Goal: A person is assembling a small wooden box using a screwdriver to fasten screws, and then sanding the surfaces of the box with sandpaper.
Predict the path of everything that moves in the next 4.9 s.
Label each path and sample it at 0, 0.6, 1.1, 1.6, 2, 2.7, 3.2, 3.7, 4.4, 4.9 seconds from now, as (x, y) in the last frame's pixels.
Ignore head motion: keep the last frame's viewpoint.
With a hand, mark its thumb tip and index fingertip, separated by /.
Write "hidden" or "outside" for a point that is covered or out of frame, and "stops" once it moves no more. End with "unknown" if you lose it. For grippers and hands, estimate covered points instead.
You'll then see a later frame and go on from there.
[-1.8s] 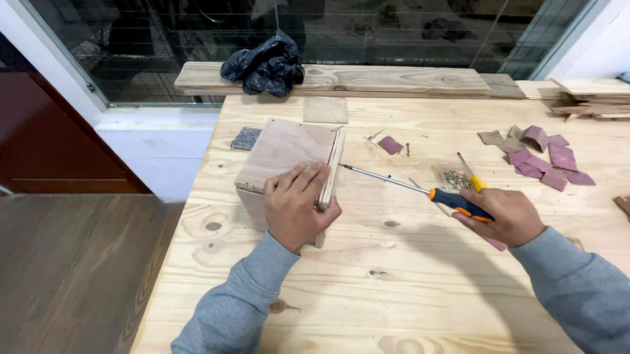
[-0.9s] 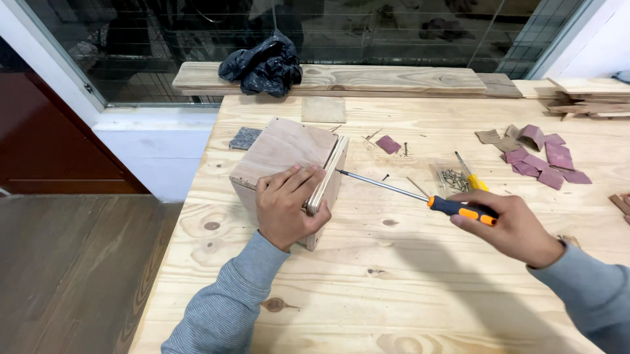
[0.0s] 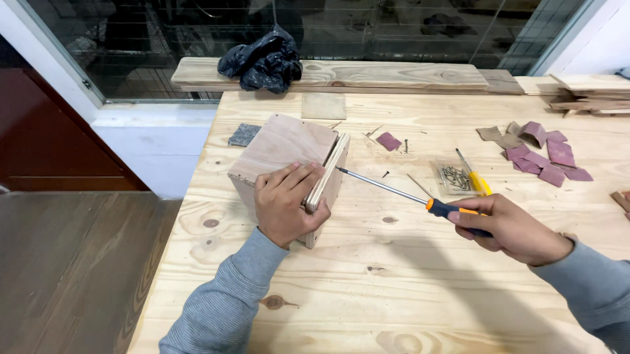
left hand: (323, 198)/(323, 173) (323, 199)/(323, 174) (324, 199)/(323, 173) (324, 197)/(324, 173) (325, 197)/(325, 173) (330, 199)/(324, 172) (330, 159)/(274, 112) (335, 185)/(290, 124) (336, 185)/(292, 125) (335, 186)/(296, 125)
right hand: (455, 214)/(443, 202) (454, 220)/(453, 206) (454, 217)/(452, 206) (451, 221)/(454, 207) (450, 214)/(455, 202) (451, 212)/(448, 217) (449, 214)/(445, 215) (446, 219)/(445, 208) (448, 217)/(442, 208) (446, 228)/(442, 224)

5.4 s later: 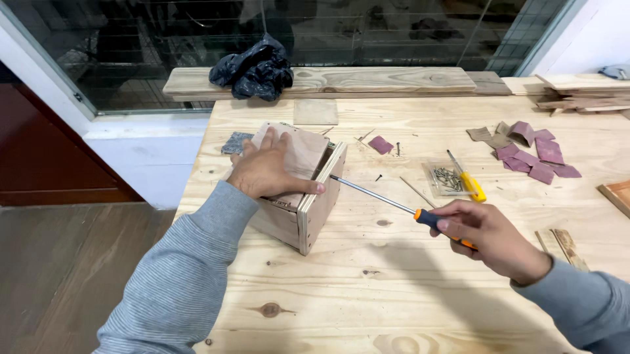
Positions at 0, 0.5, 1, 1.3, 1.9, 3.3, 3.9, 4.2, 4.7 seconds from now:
right hand: (442, 221)/(436, 210) (441, 231)/(437, 218) (447, 224)/(448, 211) (444, 229)/(445, 216) (435, 229)/(437, 210) (439, 217)/(442, 199) (447, 228)/(461, 220) (439, 235)/(434, 224) (447, 226)/(448, 205)

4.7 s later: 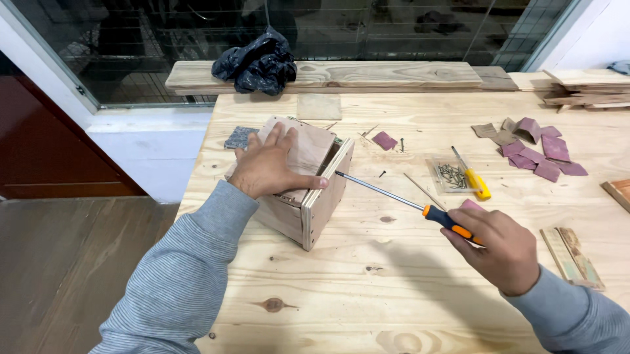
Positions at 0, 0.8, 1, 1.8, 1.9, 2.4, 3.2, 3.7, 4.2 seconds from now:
left hand: (329, 183)/(293, 127) (332, 184)/(297, 127) (332, 183)/(298, 127) (322, 169)/(291, 125) (320, 161)/(280, 120) (307, 138)/(277, 125) (307, 135)/(278, 116) (309, 137)/(282, 121) (330, 163)/(291, 127)
right hand: (450, 224)/(453, 203) (454, 220)/(455, 206) (452, 226)/(441, 216) (450, 229)/(453, 214) (450, 228)/(454, 207) (447, 232)/(453, 211) (445, 237)/(437, 218) (444, 238)/(434, 218) (449, 239)/(454, 218)

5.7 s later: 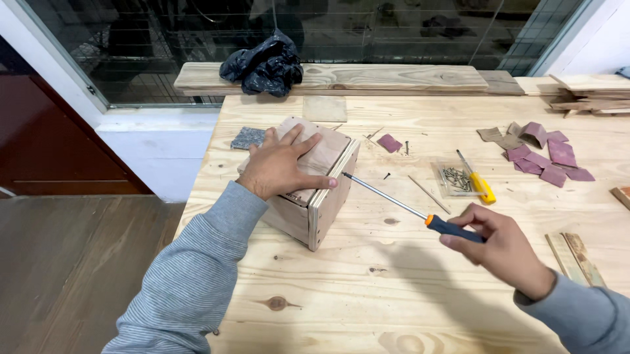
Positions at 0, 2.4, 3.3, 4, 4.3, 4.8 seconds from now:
long screwdriver with navy and orange handle: (416, 213) (414, 210) (417, 201) stops
right hand: (449, 230)/(458, 222) (449, 225)/(439, 217) (451, 218)/(456, 216) (446, 217)/(446, 218) (440, 223)/(444, 202) (439, 221)/(437, 229)

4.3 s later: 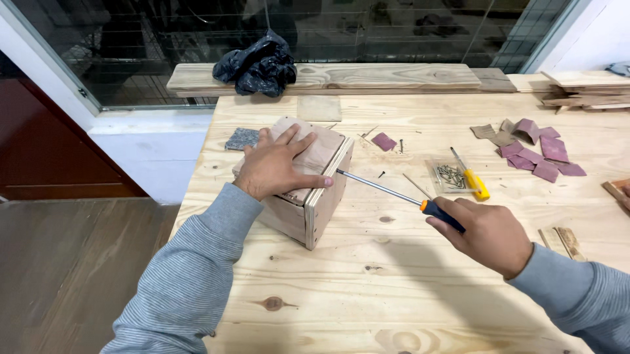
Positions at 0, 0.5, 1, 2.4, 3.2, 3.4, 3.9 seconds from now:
left hand: (333, 184)/(315, 132) (333, 184)/(316, 134) (332, 186)/(318, 135) (331, 186)/(319, 142) (324, 164)/(320, 142) (324, 165)/(321, 143) (321, 149)/(272, 134)
right hand: (433, 222)/(437, 201) (432, 220)/(431, 228) (428, 218)/(444, 222) (425, 215)/(443, 221) (422, 219)/(445, 216) (423, 214)/(442, 226) (438, 228)/(434, 201)

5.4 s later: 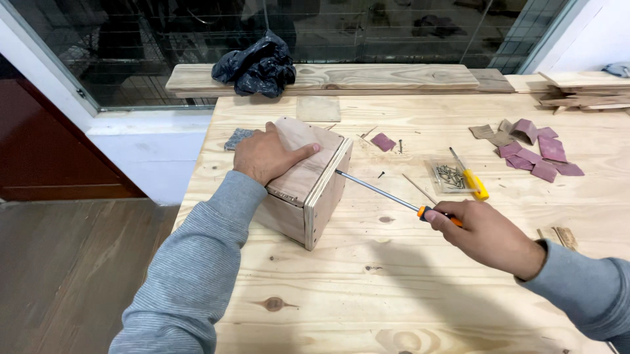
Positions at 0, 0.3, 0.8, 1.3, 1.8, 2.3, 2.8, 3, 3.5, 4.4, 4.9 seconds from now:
right hand: (430, 213)/(443, 232) (427, 223)/(445, 218) (424, 213)/(449, 231) (429, 217)/(449, 211) (433, 217)/(443, 219) (431, 213)/(436, 217) (431, 220)/(440, 203) (433, 215)/(437, 217) (432, 216)/(435, 199) (432, 222)/(433, 229) (434, 214)/(442, 233)

